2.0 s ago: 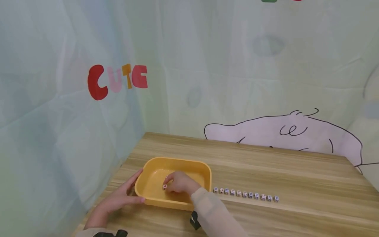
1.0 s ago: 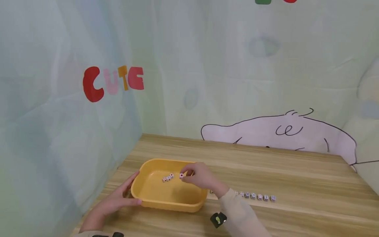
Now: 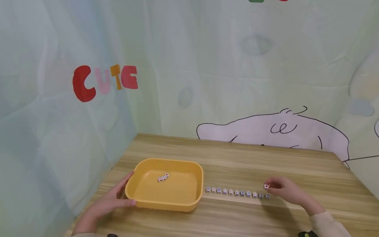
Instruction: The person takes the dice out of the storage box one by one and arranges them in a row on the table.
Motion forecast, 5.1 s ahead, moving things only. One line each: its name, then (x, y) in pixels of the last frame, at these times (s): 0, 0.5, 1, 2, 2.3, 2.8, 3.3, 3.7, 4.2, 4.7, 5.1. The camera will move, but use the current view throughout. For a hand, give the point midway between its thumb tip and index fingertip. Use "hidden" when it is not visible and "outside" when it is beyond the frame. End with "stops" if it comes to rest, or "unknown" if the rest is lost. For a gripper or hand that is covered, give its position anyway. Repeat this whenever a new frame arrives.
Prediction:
small white die: (266, 186) (275, 194) (275, 196) stops
small white die: (166, 175) (166, 175) (166, 175) (166, 175) (166, 175) (166, 175) (166, 175) (166, 175) (167, 179) (175, 172) (205, 174)
right hand: (256, 187) (266, 196) (265, 196) (202, 173) (178, 174) (156, 173) (159, 174) (162, 176) (161, 181) (168, 173) (198, 175)

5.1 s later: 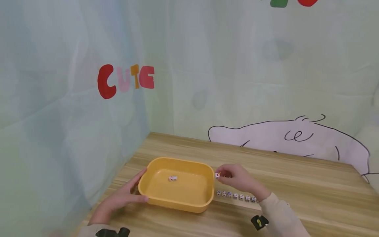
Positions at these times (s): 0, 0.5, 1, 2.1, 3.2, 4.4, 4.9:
small white die: (217, 175) (272, 189) (295, 201) hidden (294, 206) stops
small white die: (175, 178) (175, 178) (175, 178) (175, 178) (175, 178) (186, 172) (238, 186)
right hand: (209, 176) (261, 189) (284, 201) (235, 175) (167, 176) (178, 173) (228, 186)

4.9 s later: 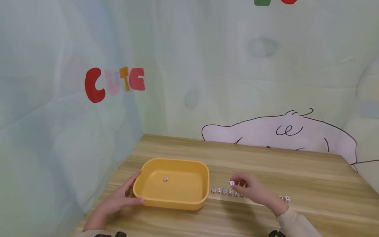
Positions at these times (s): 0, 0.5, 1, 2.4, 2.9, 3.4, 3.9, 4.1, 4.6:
small white die: (232, 183) (286, 191) (295, 199) stops
right hand: (223, 183) (275, 191) (285, 198) (220, 175) (177, 177) (155, 172) (156, 174) (158, 176) (158, 181)

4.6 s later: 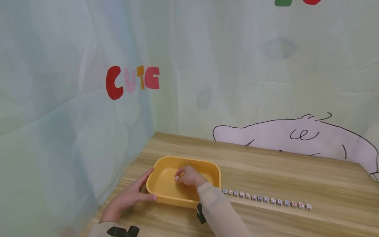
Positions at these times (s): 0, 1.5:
small white die: (176, 178) (284, 184)
right hand: (170, 179) (272, 183)

